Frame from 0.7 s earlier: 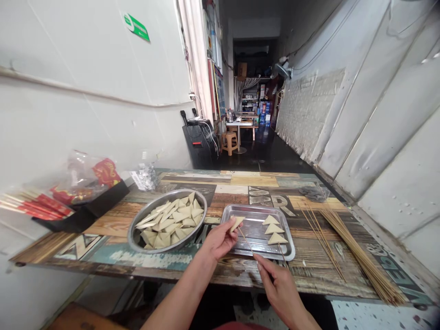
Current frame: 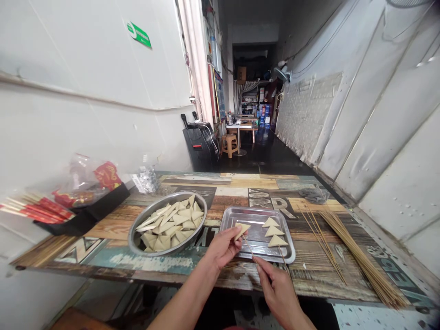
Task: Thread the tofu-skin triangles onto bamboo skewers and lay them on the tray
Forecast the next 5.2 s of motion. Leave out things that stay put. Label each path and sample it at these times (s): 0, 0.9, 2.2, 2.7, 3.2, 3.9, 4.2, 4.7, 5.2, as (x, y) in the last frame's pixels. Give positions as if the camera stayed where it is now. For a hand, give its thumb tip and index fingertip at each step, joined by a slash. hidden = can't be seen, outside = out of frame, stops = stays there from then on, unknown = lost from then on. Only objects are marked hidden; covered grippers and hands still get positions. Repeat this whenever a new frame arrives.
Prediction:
bamboo skewer: (250, 250) (250, 251) (253, 235) (254, 236) (251, 236) (250, 238) (246, 240) (249, 253) (248, 254)
tofu-skin triangle: (242, 229) (244, 232) (257, 242) (259, 243) (255, 244) (255, 246) (251, 247) (253, 261) (253, 262)
tofu-skin triangle: hidden hidden hidden hidden hidden (184, 212) (207, 217) (225, 214) (224, 212)
left hand: (241, 227)/(243, 229) (243, 228)/(247, 230) (187, 223)/(190, 217) (182, 221)/(184, 219) (175, 223)/(178, 224) (183, 218)/(187, 212) (207, 215)/(204, 211) (223, 216)/(219, 216) (221, 213)/(221, 210)
right hand: (258, 268)/(250, 257) (257, 266)/(249, 257) (264, 265)/(257, 259) (266, 267)/(259, 260) (262, 267)/(256, 259) (264, 268)/(255, 261) (259, 270)/(252, 261) (263, 287)/(255, 275) (264, 288)/(255, 277)

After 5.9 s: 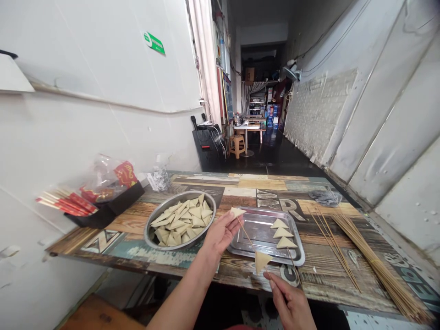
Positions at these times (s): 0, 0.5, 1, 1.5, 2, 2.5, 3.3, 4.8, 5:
bamboo skewer: (256, 253) (256, 254) (256, 251) (259, 245) (260, 241) (264, 242) (258, 242) (256, 251) (255, 251)
tofu-skin triangle: (261, 260) (261, 262) (261, 259) (264, 252) (264, 248) (268, 249) (263, 250) (261, 259) (262, 261)
tofu-skin triangle: (237, 213) (237, 213) (242, 217) (255, 228) (254, 232) (258, 232) (252, 233) (250, 242) (250, 242)
tofu-skin triangle: hidden hidden hidden hidden hidden hidden (200, 205) (233, 208) (233, 208)
left hand: (233, 214)/(232, 212) (233, 212)/(234, 211) (238, 215)/(239, 214) (252, 226)/(253, 225) (221, 214)/(221, 206) (202, 218)/(211, 213) (204, 206)/(206, 202) (230, 209)/(231, 209) (230, 209)/(231, 209)
right hand: (271, 286)/(263, 275) (271, 286)/(262, 274) (270, 283)/(263, 273) (271, 276)/(263, 267) (272, 271)/(264, 262) (274, 273)/(268, 263) (271, 273)/(264, 264) (272, 286)/(264, 274) (272, 286)/(264, 275)

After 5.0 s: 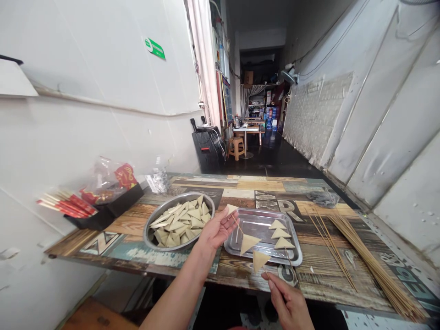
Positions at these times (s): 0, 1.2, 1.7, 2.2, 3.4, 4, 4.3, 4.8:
tofu-skin triangle: (259, 260) (257, 259) (259, 258) (259, 258) (257, 253) (259, 254) stops
tofu-skin triangle: (247, 242) (246, 241) (249, 240) (250, 240) (249, 235) (252, 236) (249, 234) (249, 228)
tofu-skin triangle: (231, 209) (235, 213) (238, 214) (240, 216) (243, 219) (242, 218) (241, 217) (243, 215)
left hand: (228, 210)/(229, 210) (232, 211)/(232, 211) (235, 212)/(235, 211) (237, 215)/(237, 214) (247, 222)/(248, 222) (251, 228)/(252, 230) (257, 236)/(257, 238) (259, 238)/(260, 240)
right hand: (269, 286)/(261, 275) (268, 283)/(259, 272) (268, 284)/(260, 273) (268, 284)/(260, 271) (266, 275)/(258, 268) (267, 275)/(260, 267) stops

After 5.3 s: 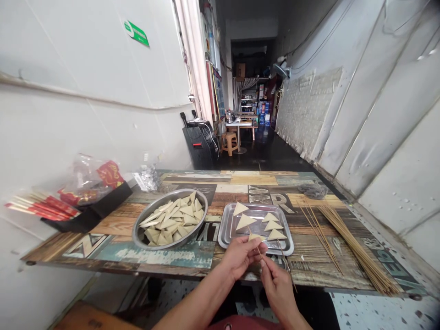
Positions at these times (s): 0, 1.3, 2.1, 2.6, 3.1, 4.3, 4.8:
bamboo skewer: (253, 237) (264, 236) (261, 239) stops
tofu-skin triangle: (255, 238) (261, 230) stops
tofu-skin triangle: (245, 221) (258, 219) stops
tofu-skin triangle: (239, 209) (256, 210) stops
bamboo skewer: hidden hidden hidden (318, 232) (320, 234) (257, 248) (255, 257)
left hand: (261, 240)/(260, 242) (234, 238)/(237, 233) unknown
right hand: (262, 263)/(255, 255) (268, 252)/(267, 239) (334, 239)/(334, 235) (328, 240)/(334, 240) (327, 237)/(332, 241) (265, 265)/(256, 249) (263, 273)/(254, 256)

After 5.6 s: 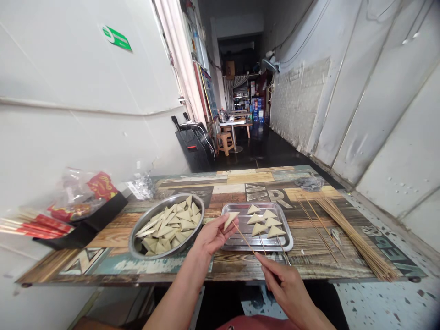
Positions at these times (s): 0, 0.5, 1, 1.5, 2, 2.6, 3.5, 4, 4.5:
bamboo skewer: (254, 254) (255, 253) (254, 254) (254, 247) (249, 239) (251, 239) (251, 242) (244, 252) (244, 255)
tofu-skin triangle: (230, 219) (235, 220) (235, 223) (245, 232) (245, 231) (248, 235) (248, 238) (240, 245) (240, 249)
tofu-skin triangle: hidden hidden hidden hidden hidden hidden hidden (193, 207) (215, 210)
left hand: (229, 216)/(230, 215) (234, 218)/(236, 218) (232, 219)/(236, 219) (243, 226)/(246, 227) (243, 225)/(247, 227) (183, 217)/(190, 208) (187, 222)/(192, 216) (195, 210)/(194, 208) (212, 210)/(214, 208)
right hand: (265, 270)/(253, 254) (264, 268)/(253, 252) (263, 270)/(252, 255) (260, 262)/(252, 251) (257, 259)/(251, 253) (262, 259)/(255, 252) (261, 260)/(254, 256) (255, 270)/(247, 264) (257, 276)/(248, 268)

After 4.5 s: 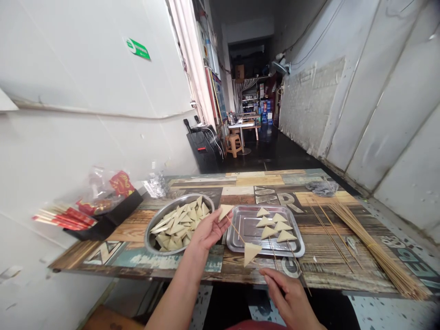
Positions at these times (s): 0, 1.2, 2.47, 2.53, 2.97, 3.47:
bamboo skewer: (254, 258) (256, 257) (255, 257) (254, 255) (260, 252) (267, 248)
tofu-skin triangle: (250, 252) (251, 248) (251, 249) (250, 248) (256, 243) (264, 238)
tofu-skin triangle: (225, 211) (232, 212) (236, 217) (236, 218) (245, 221) (255, 224)
left hand: (222, 211)/(224, 209) (229, 212)/(229, 211) (234, 213)/(236, 212) (234, 213)/(236, 211) unknown
right hand: (267, 280)/(258, 272) (266, 276)/(257, 266) (266, 278)/(258, 269) (267, 277)/(259, 268) (272, 271)/(266, 278) (273, 261)/(263, 259)

